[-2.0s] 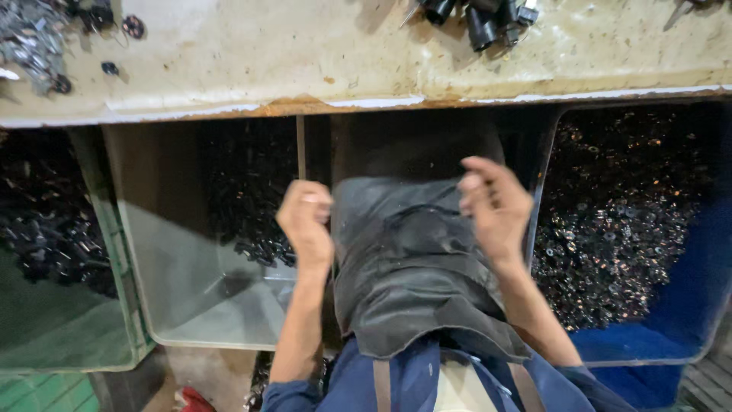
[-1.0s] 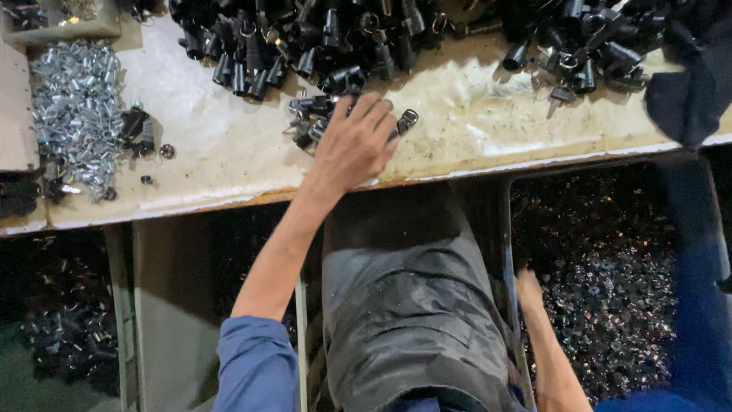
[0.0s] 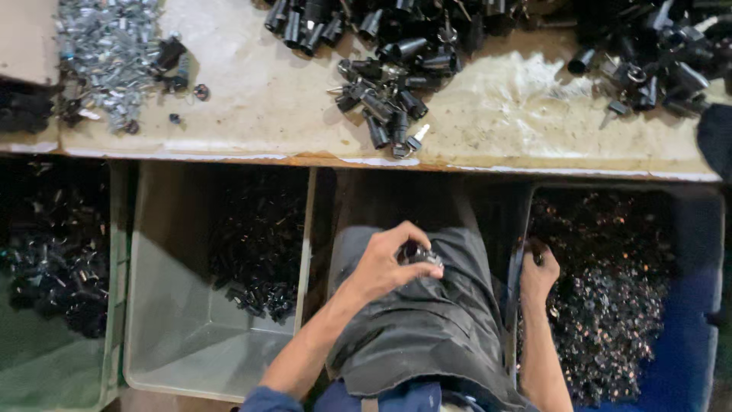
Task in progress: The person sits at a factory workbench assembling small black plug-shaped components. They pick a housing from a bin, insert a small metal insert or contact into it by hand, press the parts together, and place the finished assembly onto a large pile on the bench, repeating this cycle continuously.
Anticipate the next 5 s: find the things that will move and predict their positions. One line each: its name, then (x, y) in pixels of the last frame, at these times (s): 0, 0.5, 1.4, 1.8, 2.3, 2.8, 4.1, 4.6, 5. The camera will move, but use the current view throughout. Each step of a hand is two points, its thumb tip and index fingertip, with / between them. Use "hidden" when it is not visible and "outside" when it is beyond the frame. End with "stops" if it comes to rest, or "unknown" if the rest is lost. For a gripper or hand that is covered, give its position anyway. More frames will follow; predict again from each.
handful of small metal contact inserts: (538, 254) (567, 254) (460, 275) (445, 281) (436, 283) (449, 272) (444, 272) (439, 262) (452, 264)
black lock housing with keys: (416, 253) (395, 275) (416, 263) (408, 269) (287, 213) hidden hidden hidden hidden
black lock housing with keys: (375, 105) (375, 105) hidden hidden hidden (368, 123) hidden hidden hidden
black lock housing with keys: hidden hidden hidden hidden hidden hidden (337, 140) (341, 139) (345, 234)
left hand: (437, 275)/(422, 249) (426, 293)/(404, 263) (422, 276)/(423, 245) (417, 278)/(417, 237) (309, 215)/(310, 210) (362, 136)/(364, 112) (356, 247)/(364, 249) (352, 149)/(323, 126) (380, 232)/(349, 205)
right hand: (526, 231)/(529, 218) (583, 234)/(581, 218) (437, 272)/(444, 262) (420, 271)/(423, 264) (438, 260)/(422, 256) (453, 256)/(442, 240) (429, 257)/(432, 242) (443, 242)/(434, 230) (451, 259)/(441, 243)

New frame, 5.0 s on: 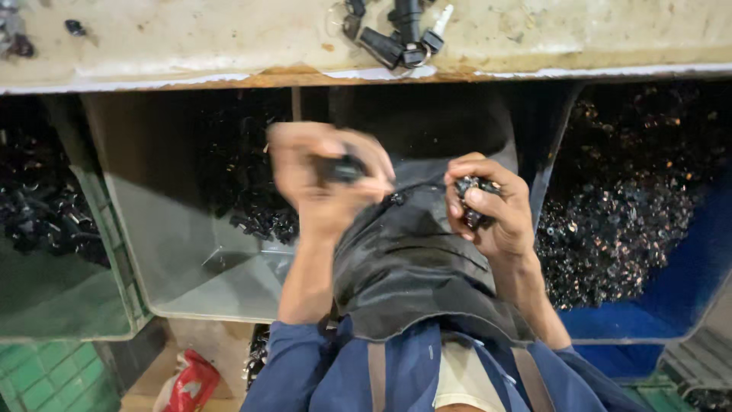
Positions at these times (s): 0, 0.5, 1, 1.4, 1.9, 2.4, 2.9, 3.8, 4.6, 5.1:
handful of small metal contact inserts: (475, 197) (470, 205) (463, 200) (461, 198) (457, 196) (454, 194) (476, 205) (453, 202) (469, 186) (478, 198)
black lock housing with keys: (341, 168) (421, 200) (414, 194) hidden hidden hidden hidden hidden hidden hidden
black lock housing with keys: (381, 47) (381, 47) (381, 47) (381, 47) (345, 87) (404, 199) (417, 191) (402, 197) hidden hidden
black lock housing with keys: (407, 19) (407, 19) (407, 19) (407, 19) (407, 19) (407, 19) (407, 19) (407, 19) (420, 23) (410, 176)
left hand: (386, 175)/(341, 138) (421, 209)/(440, 159) (422, 204)/(424, 172) (306, 131)/(307, 120) (375, 105)/(340, 71) (423, 208)/(415, 182) (425, 205)/(428, 163) (419, 199)/(417, 160) (449, 11)/outside (416, 188)/(414, 155)
right hand: (474, 192)/(462, 170) (432, 202)/(441, 186) (434, 189)/(431, 183) (387, 207)/(404, 197) (384, 205)/(395, 189) (448, 198)/(443, 185) (439, 204)/(452, 185) (424, 184)/(426, 182) (491, 169)/(478, 153) (447, 191)/(457, 174)

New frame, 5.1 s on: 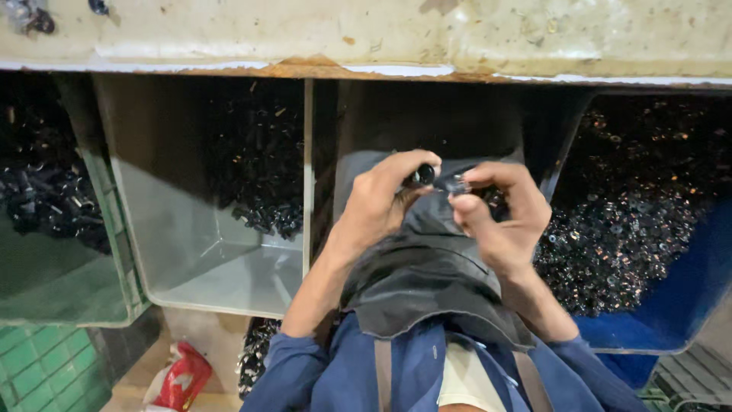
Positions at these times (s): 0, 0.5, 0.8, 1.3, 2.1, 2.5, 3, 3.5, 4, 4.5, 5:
handful of small metal contact inserts: (489, 200) (468, 194) (449, 211) (491, 206) (478, 192) (475, 201) (513, 198) (503, 206) (481, 197) hidden hidden
black lock housing with keys: (422, 175) (418, 185) (283, 131) hidden hidden hidden hidden hidden hidden hidden hidden
black lock housing with keys: hidden hidden hidden outside (428, 183) hidden hidden hidden hidden hidden hidden
black lock housing with keys: hidden hidden hidden hidden outside outside (445, 72) (453, 190) (413, 175) (403, 188) (401, 207)
left hand: (427, 187)/(427, 154) (418, 196)/(422, 163) (297, 119)/(295, 120) (461, 29)/outside (431, 189)/(431, 161) (341, 122)/(344, 115) (456, 94)/(462, 58) (466, 203)/(478, 152) (423, 171)/(431, 167) (403, 171)/(413, 185) (401, 195)/(413, 211)
right hand: (459, 192)/(470, 175) (451, 170)/(446, 168) (455, 176)/(434, 171) (505, 185)/(487, 172) (458, 174)/(453, 165) (497, 164)/(469, 165) (525, 180)/(514, 158) (475, 180)/(478, 173) (450, 184)/(452, 175) (431, 189)/(437, 190) (441, 201)/(429, 213)

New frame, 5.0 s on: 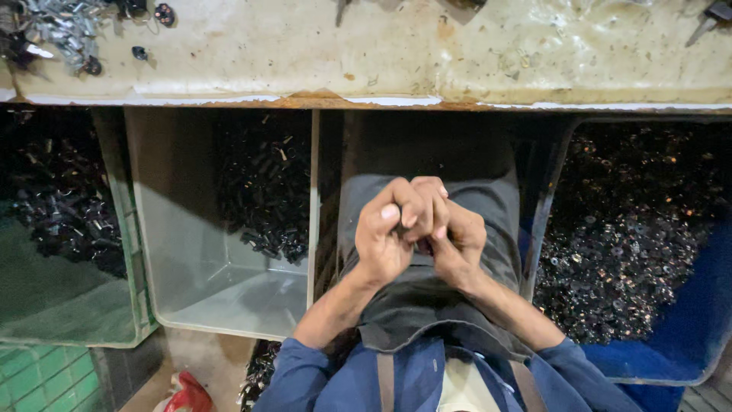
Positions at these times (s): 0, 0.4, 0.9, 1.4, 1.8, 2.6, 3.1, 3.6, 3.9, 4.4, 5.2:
handful of small metal contact inserts: hidden hidden hidden (404, 227) (452, 206) (483, 204) (480, 227) (455, 219) (441, 223) (478, 222) (472, 231)
black lock housing with keys: (400, 228) (400, 238) (383, 211) hidden hidden hidden hidden hidden hidden hidden hidden
black lock housing with keys: hidden hidden hidden outside outside (394, 113) (433, 205) hidden hidden hidden hidden
black lock housing with keys: hidden outside outside outside outside outside hidden hidden hidden hidden (434, 203)
left hand: (395, 211)/(408, 226) (398, 223)/(408, 241) (375, 192)/(389, 211) (346, 177)/(362, 189) (359, 71)/(355, 45) (416, 127)/(405, 78) (434, 220)/(446, 176) (389, 200)/(392, 196) (313, 151)/(316, 149) unknown
right hand: (436, 220)/(426, 232) (427, 228)/(426, 243) (417, 204)/(411, 221) (397, 188)/(390, 188) (458, 179)/(441, 172) (492, 188)/(481, 170) (444, 210)/(455, 196) (458, 176)/(439, 170) (455, 186)/(433, 182) (485, 200)/(471, 187) (443, 201)/(450, 196)

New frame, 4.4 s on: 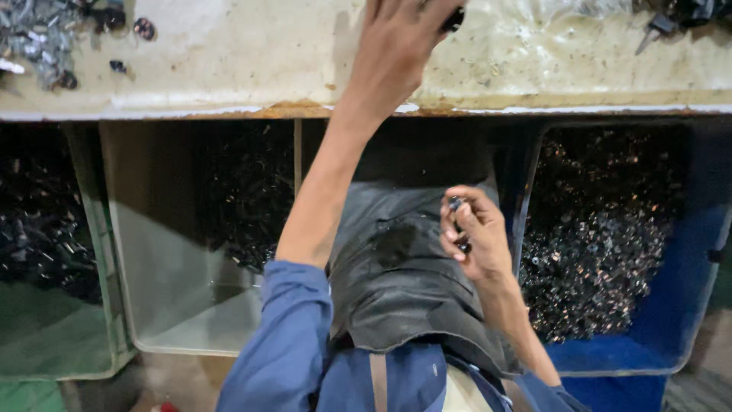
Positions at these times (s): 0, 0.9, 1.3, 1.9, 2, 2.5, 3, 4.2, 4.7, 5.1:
handful of small metal contact inserts: (460, 224) (454, 232) (449, 211) (461, 227) (466, 229) (468, 210) (478, 216) (447, 228) (467, 217) (468, 233)
black lock housing with keys: hidden hidden hidden hidden hidden (443, 27) (424, 156) hidden hidden hidden
black lock housing with keys: hidden hidden hidden hidden hidden hidden (402, 72) (402, 72) (388, 121) (424, 214)
black lock housing with keys: hidden hidden hidden hidden (380, 46) (348, 71) (357, 70) stops
right hand: (465, 203)/(452, 191) (426, 204)/(432, 199) (449, 185)/(440, 168) (458, 200)/(449, 195) (464, 201)/(454, 195) (479, 187)/(461, 176) (480, 215)/(481, 198) (441, 202)/(431, 191) (487, 208)/(467, 195) (436, 224)/(445, 209)

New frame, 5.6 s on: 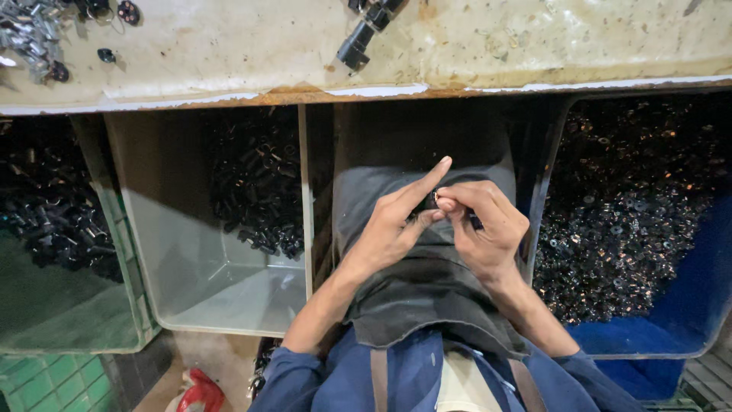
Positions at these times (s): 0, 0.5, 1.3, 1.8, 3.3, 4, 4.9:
handful of small metal contact inserts: (471, 217) (445, 192) (461, 208) (454, 202) hidden hidden hidden
black lock housing with keys: (357, 45) (357, 45) (426, 201) (440, 204) hidden hidden hidden
left hand: (439, 217)/(443, 164) (301, 135)/(294, 122) (438, 213)/(440, 176) (431, 216)/(453, 175) outside outside (439, 124)/(453, 105)
right hand: (449, 197)/(447, 189) (458, 185)/(447, 169) (455, 214)/(469, 198) (453, 204)/(461, 198) unknown

